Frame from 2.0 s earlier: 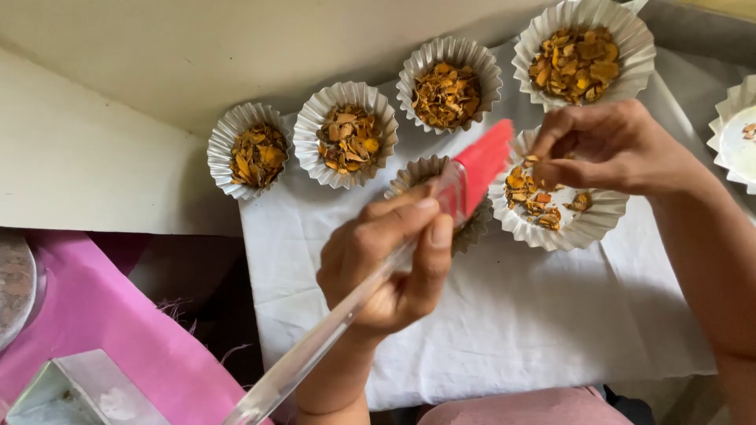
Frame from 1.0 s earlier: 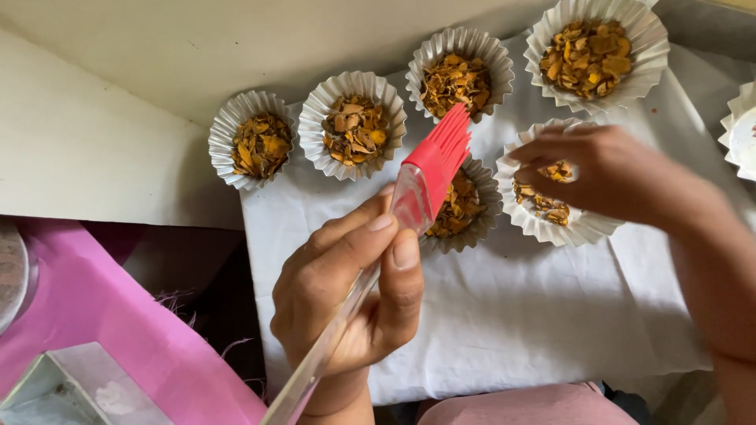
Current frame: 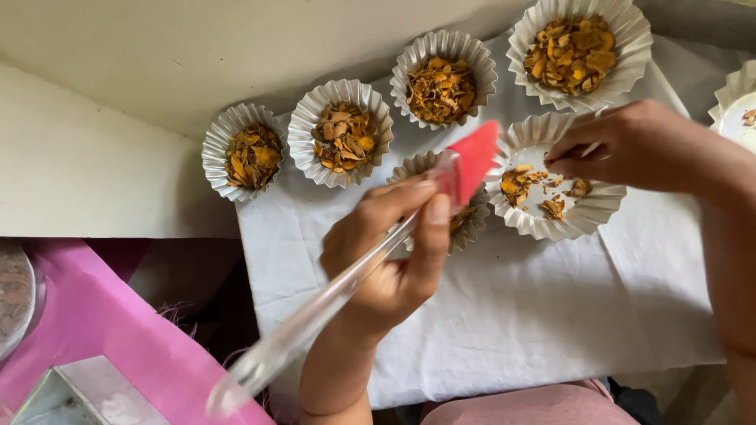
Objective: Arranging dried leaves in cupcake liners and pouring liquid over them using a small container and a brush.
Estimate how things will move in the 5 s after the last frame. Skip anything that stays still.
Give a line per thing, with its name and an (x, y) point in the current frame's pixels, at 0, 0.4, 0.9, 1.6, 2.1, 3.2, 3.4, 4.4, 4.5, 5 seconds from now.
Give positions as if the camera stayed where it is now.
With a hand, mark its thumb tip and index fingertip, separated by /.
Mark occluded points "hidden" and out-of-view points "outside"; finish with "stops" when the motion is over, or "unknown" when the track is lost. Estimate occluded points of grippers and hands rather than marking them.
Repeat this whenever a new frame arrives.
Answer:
red silicone brush with clear handle: (384, 248) (490, 216) (388, 240) (349, 281) (365, 277) (392, 276) (386, 285) (413, 289) stops
left hand: (441, 209)/(426, 187) (536, 204)/(531, 186) (436, 213)/(421, 197) (393, 248)/(367, 230) (411, 240)/(387, 224) (445, 240)/(431, 220) (425, 257)/(403, 239) (455, 259)/(440, 243) (454, 261)/(440, 247) (459, 255)/(444, 238)
right hand: (561, 173)/(550, 164) (620, 161)/(591, 154) (545, 189)/(523, 177) (529, 195)/(519, 168) (502, 191)/(520, 188) (529, 184)/(508, 166) (484, 185)/(494, 183) (559, 171)/(566, 176) (567, 203)/(591, 210) (559, 166)/(546, 156)

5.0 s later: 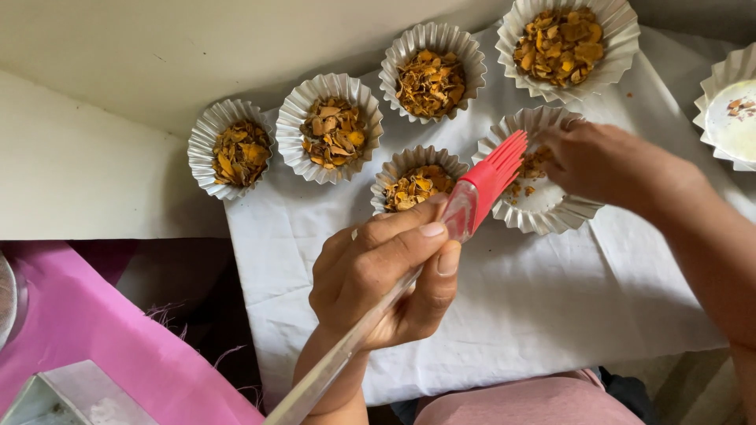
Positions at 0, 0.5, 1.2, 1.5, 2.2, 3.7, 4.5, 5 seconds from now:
red silicone brush with clear handle: (404, 283) (397, 285) (406, 287) (401, 265) (456, 223) (389, 267) stops
left hand: (448, 251)/(432, 234) (438, 253)/(424, 240) (445, 257)/(429, 241) (456, 222)/(445, 204) (509, 199)/(503, 181) (445, 220)/(432, 207) (447, 220)/(435, 202) (446, 218)/(434, 200)
right hand: (549, 159)/(536, 150) (499, 203)/(497, 162) (543, 181)/(526, 191) (533, 185)/(526, 179) (578, 150)/(560, 137) (501, 199)/(491, 177) (511, 212)/(503, 175) (498, 195)/(498, 194)

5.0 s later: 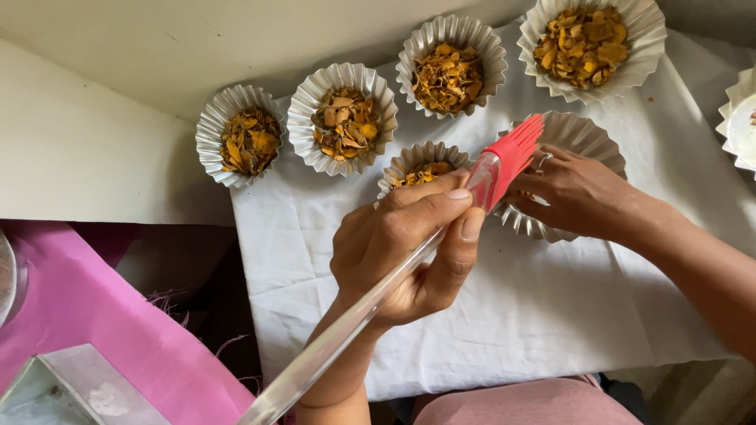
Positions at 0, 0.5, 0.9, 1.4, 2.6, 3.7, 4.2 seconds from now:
red silicone brush with clear handle: (411, 262) (411, 264) (411, 262) (413, 264) (415, 264) (396, 229) (376, 250)
left hand: (471, 216)/(460, 197) (468, 218)/(456, 203) (473, 215)/(459, 197) (472, 217)/(458, 200) (478, 214)/(465, 196) (465, 193)/(457, 175) (441, 204)/(428, 183)
right hand: (510, 195)/(510, 194) (578, 187)/(561, 180) (559, 171)/(547, 166) (521, 201)/(514, 180) (524, 187)/(524, 187) (565, 161)/(554, 152) (481, 177)/(470, 164)

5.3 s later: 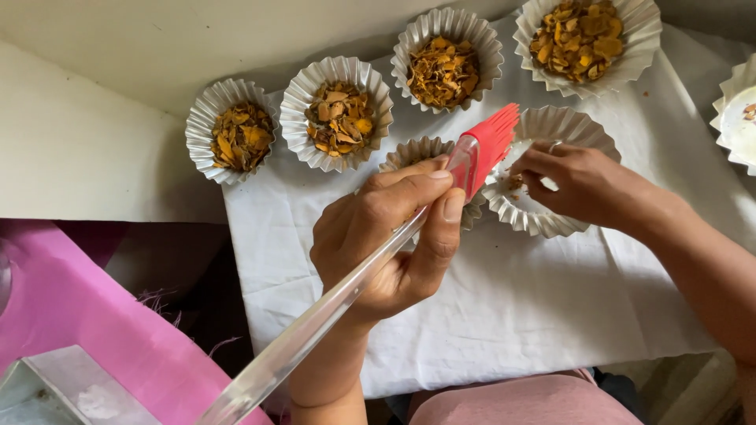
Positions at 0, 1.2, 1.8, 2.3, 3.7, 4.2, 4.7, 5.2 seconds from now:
red silicone brush with clear handle: (384, 254) (487, 215) (351, 233) (278, 194) (338, 136) stops
large fluted metal tin: (550, 170) (550, 170) (550, 170) (557, 167) (755, 154) (733, 154) (711, 154) (666, 189)
left hand: (452, 197)/(441, 178) (544, 191)/(544, 177) (406, 182)/(387, 165) (310, 123)/(303, 93) (294, 143)/(300, 126) (301, 144)/(309, 129) (298, 151)/(303, 135) (304, 153)/(309, 138)
right hand: (524, 183)/(516, 175) (583, 149)/(566, 145) (438, 180)/(427, 177) (515, 209)/(504, 187) (721, 236)/(736, 213) unknown

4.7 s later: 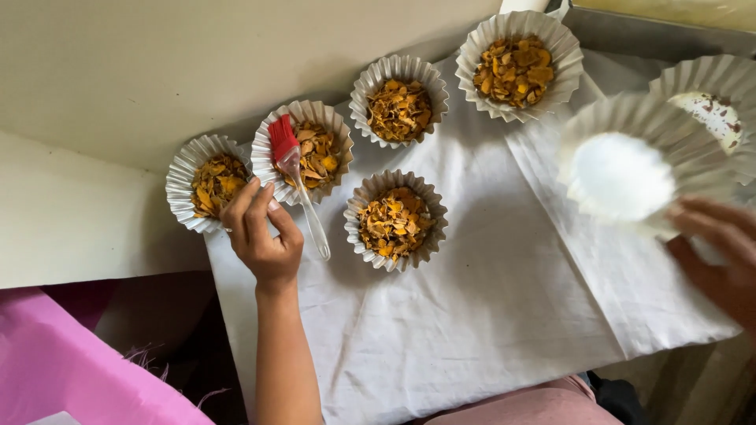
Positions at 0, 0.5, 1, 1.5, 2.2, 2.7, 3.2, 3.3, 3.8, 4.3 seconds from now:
large fluted metal tin: (638, 165) (601, 198) stops
small clear plastic bag: hidden hidden hidden hidden (488, 200) (488, 259) (473, 264) (476, 264) (476, 192) (477, 179)
left hand: (265, 200)/(268, 185) (271, 202)/(274, 187) (285, 215)/(289, 199) (303, 218)/(310, 200) (447, 244)/(447, 258) (477, 291)/(456, 264) (480, 262)/(465, 232) (461, 263)/(467, 236) (386, 213)/(374, 176) (379, 232)/(399, 192)
right hand: (660, 231)/(658, 217) (638, 287)/(637, 239) unknown

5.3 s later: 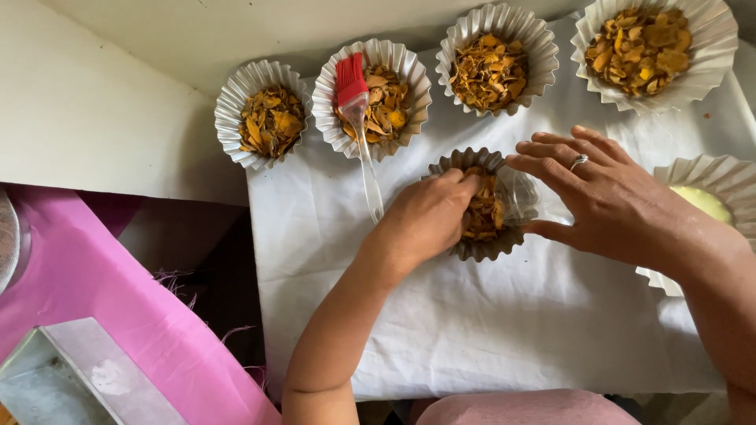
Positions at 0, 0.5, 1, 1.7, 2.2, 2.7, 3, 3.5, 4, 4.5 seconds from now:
small clear plastic bag: (527, 198) (516, 205) (523, 199) (522, 201) (535, 199) (567, 192) (559, 197) (556, 196) (545, 199) (533, 200)
handful of dried orange-brown leaves: hidden (471, 200) (482, 191) (511, 201) (535, 199) (581, 194) (575, 201) (572, 202) (562, 205) (554, 208)
left hand: (447, 208)/(469, 198) (472, 212)/(473, 196) (500, 206)/(491, 172) (489, 189)/(507, 159) (496, 192)/(503, 153) (455, 224)/(477, 190) (452, 219)/(459, 224) (444, 227)/(457, 227) (453, 212)/(470, 203) (496, 194)/(495, 171)
right hand: (524, 233)/(507, 158) (505, 240)/(496, 162) (505, 242)/(506, 155) (509, 247)/(516, 152) (539, 264)/(548, 149) (553, 241)/(551, 151) (546, 244)/(539, 158) (541, 241)/(532, 157) (536, 243)/(525, 159) (522, 245)/(522, 155)

